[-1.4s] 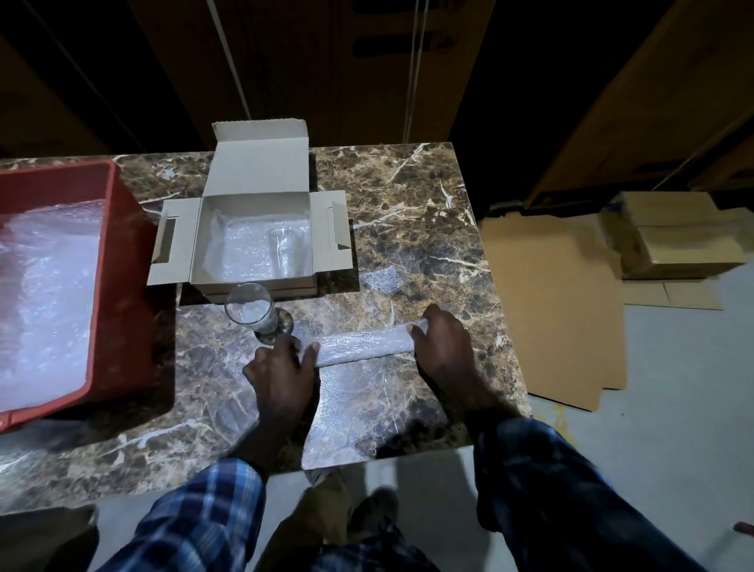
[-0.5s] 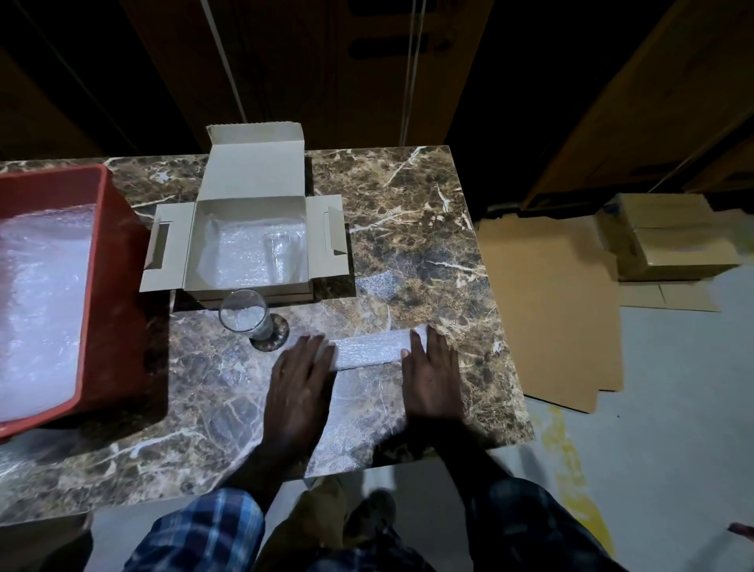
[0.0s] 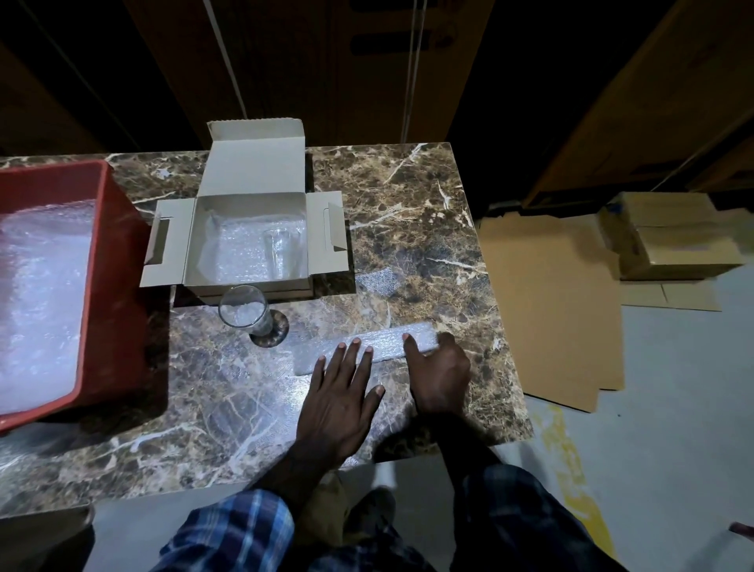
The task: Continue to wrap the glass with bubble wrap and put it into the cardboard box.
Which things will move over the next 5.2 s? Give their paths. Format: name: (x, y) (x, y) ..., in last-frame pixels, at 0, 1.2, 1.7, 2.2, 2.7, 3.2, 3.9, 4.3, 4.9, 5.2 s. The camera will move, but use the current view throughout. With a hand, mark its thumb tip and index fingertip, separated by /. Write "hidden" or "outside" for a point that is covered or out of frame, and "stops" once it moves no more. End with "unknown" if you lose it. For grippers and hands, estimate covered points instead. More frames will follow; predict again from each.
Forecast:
folded bubble wrap piece: (366, 347) (327, 349) (325, 352) (330, 351) (325, 351) (299, 351) (308, 352) (304, 352) (305, 363) (266, 305)
left hand: (377, 385)/(366, 347) (316, 369)/(336, 356) (314, 373)/(314, 340) (313, 396)/(315, 357) (323, 392)/(319, 359) (303, 389)/(292, 345) (291, 379)/(299, 349) (294, 363)/(297, 359) (308, 370)/(305, 356) (256, 347)/(243, 333)
right hand: (409, 335)/(439, 340) (350, 359)/(345, 351) (350, 375)/(337, 358) (356, 358)/(352, 352) (339, 348)/(351, 353) (309, 367)/(306, 351) (311, 363)/(327, 362) (306, 366)/(319, 357) (313, 363)/(303, 349) (276, 305)/(272, 292)

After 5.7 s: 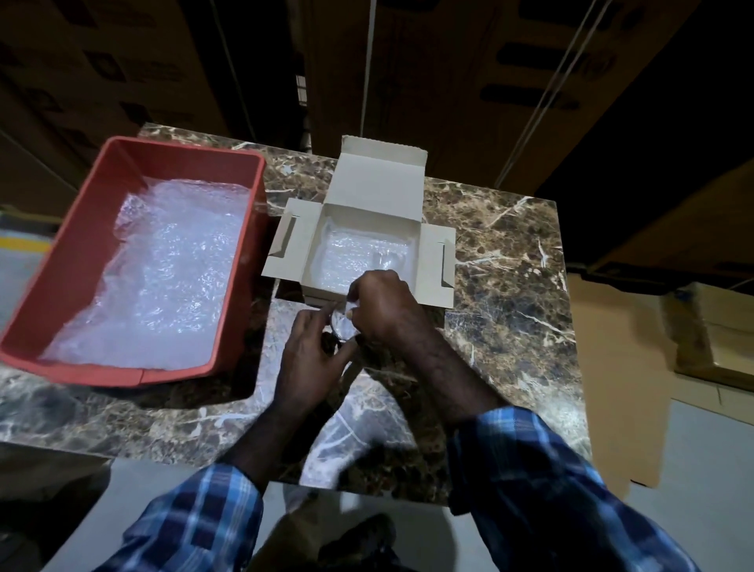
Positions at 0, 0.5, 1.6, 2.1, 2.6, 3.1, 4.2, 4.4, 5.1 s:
folded bubble wrap piece: (346, 318) (340, 328) (354, 326) (353, 325) (354, 329) (353, 324) (360, 261) (363, 235) (344, 251)
clear drinking glass: (342, 326) (338, 329) (354, 330) (353, 326) (354, 327) (353, 328) (355, 270) (359, 244) (342, 259)
left hand: (356, 339)/(342, 300) (353, 339)/(341, 300) (344, 316)/(337, 320) (342, 317)/(346, 304) (348, 307)/(356, 299) (341, 322)/(351, 306) (323, 371)/(319, 333) (326, 366)/(319, 332) (320, 348)/(315, 331)
right hand: (356, 310)/(354, 301) (347, 312)/(348, 307) (362, 322)/(379, 323) (363, 318)/(376, 322) (355, 307)/(368, 318) (363, 332)/(372, 325) (325, 279)/(371, 260) (339, 239)/(379, 234) (326, 258)/(372, 242)

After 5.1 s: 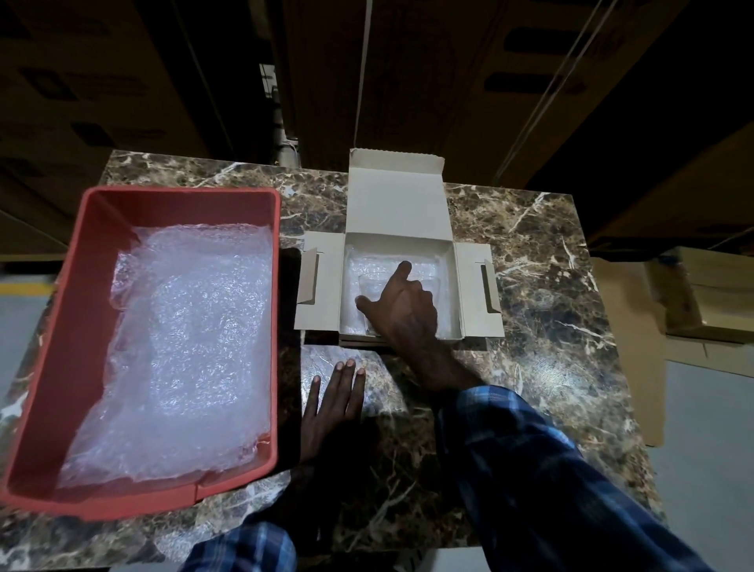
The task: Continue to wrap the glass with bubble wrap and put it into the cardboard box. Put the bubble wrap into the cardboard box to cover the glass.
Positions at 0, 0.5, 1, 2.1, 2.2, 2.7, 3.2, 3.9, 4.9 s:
left hand: (366, 397)/(352, 372) (376, 407)/(354, 375) (373, 419)/(359, 379) (159, 469)/(162, 445) (134, 485)/(132, 455) (113, 497)/(84, 435) (111, 499)/(80, 433) (113, 498)/(81, 431) (119, 420)/(127, 383)
right hand: (359, 296)/(404, 271) (384, 279)/(423, 267) (433, 428)/(437, 411) (241, 443)/(230, 419) (219, 438)/(210, 417) (162, 456)/(169, 434) (145, 454)/(138, 452) (149, 456)/(142, 455) (130, 401)/(135, 400)

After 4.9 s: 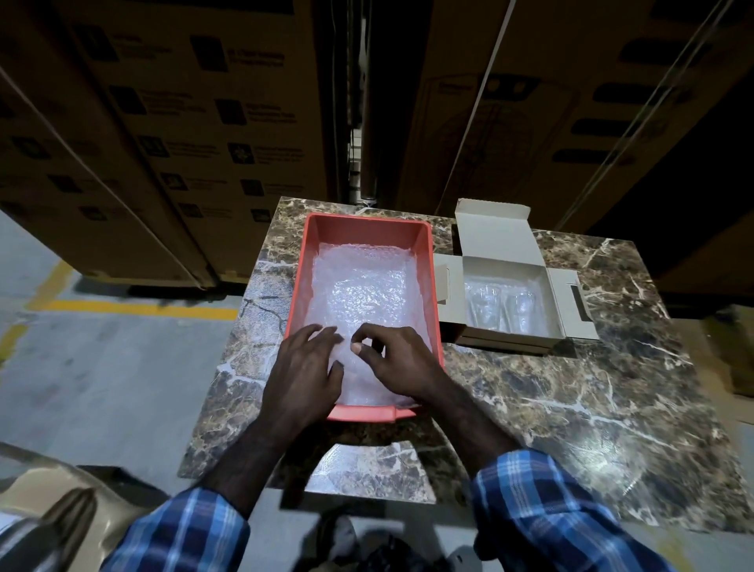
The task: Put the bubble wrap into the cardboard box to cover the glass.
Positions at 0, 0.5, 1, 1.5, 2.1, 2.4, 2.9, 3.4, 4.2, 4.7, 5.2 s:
bubble wrap sheet: (365, 316) (366, 315) (364, 316) (362, 313) (450, 224) (566, 307) (556, 407) (519, 433) (509, 431) stops
left hand: (332, 364)/(336, 340) (319, 367)/(332, 357) (318, 370)/(325, 376) (333, 364)/(328, 378) (356, 357)/(352, 359) (461, 385)/(450, 364) (551, 463)/(531, 451) (490, 443)/(491, 445) (531, 420)/(504, 382) (532, 422)/(518, 383) (529, 443)/(513, 403)
right hand: (354, 345)/(353, 347) (354, 375)/(344, 369) (351, 347)/(349, 357) (366, 297)/(368, 300) (575, 159)/(576, 153) (679, 285)/(653, 275) (623, 456)/(607, 452) (579, 452)/(567, 413) (559, 417)/(560, 383) (560, 410)/(560, 378) (585, 451)/(577, 413)

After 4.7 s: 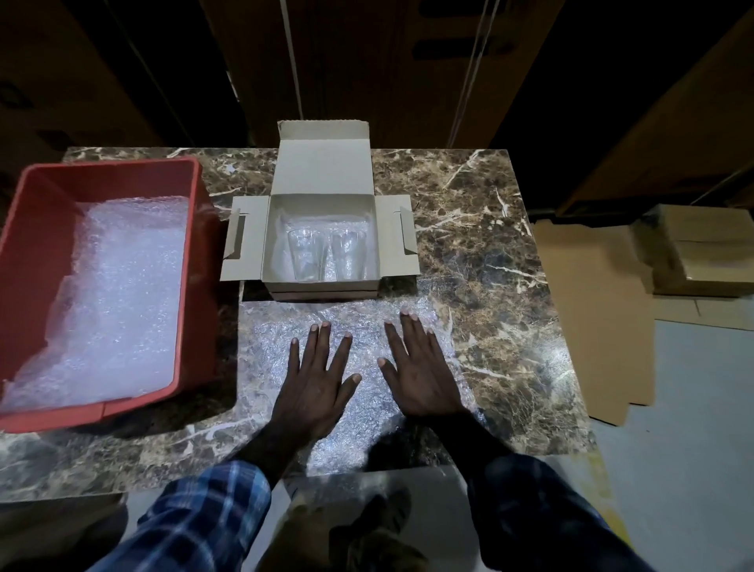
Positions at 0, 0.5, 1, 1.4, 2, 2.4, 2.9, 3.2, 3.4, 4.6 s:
bubble wrap sheet: (351, 384) (352, 386) (356, 392) (358, 391) (356, 383) (357, 390) (357, 372) stops
left hand: (355, 375)/(344, 334) (345, 400)/(335, 358) (410, 502)/(393, 437) (354, 472)/(374, 424) (308, 434)/(321, 434) (284, 413)/(286, 424) (273, 347)/(272, 359) (281, 348)/(276, 352) (280, 348)/(273, 351) (285, 373)/(270, 351)
right hand: (383, 359)/(392, 322) (405, 398)/(406, 357) (414, 420)/(412, 380) (443, 489)/(417, 426) (466, 444)/(453, 431) (460, 428)/(461, 436) (440, 346)/(440, 348) (437, 355)/(445, 364) (437, 356)/(444, 362) (447, 367)/(444, 338)

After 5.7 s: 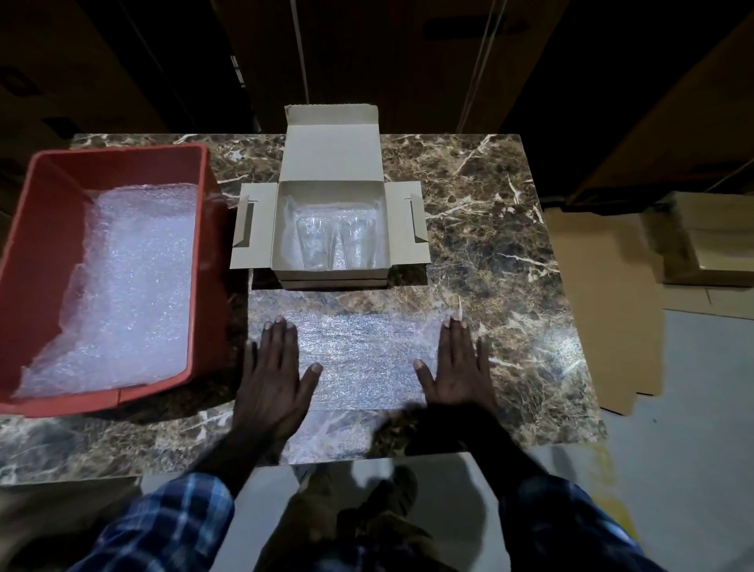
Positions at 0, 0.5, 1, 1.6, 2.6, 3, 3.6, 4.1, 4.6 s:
left hand: (314, 364)/(290, 326) (326, 388)/(309, 345) (373, 420)/(366, 377) (324, 393)/(322, 386) (288, 348)/(284, 360) (286, 338)/(280, 348) (334, 361)/(332, 334) (321, 370)/(303, 332) (343, 383)/(327, 338)
right hand: (420, 360)/(448, 326) (425, 370)/(451, 336) (409, 395)/(405, 393) (443, 392)/(431, 382) (461, 348)/(464, 359) (455, 340)/(463, 352) (396, 352)/(397, 326) (425, 363)/(448, 325) (409, 371)/(425, 332)

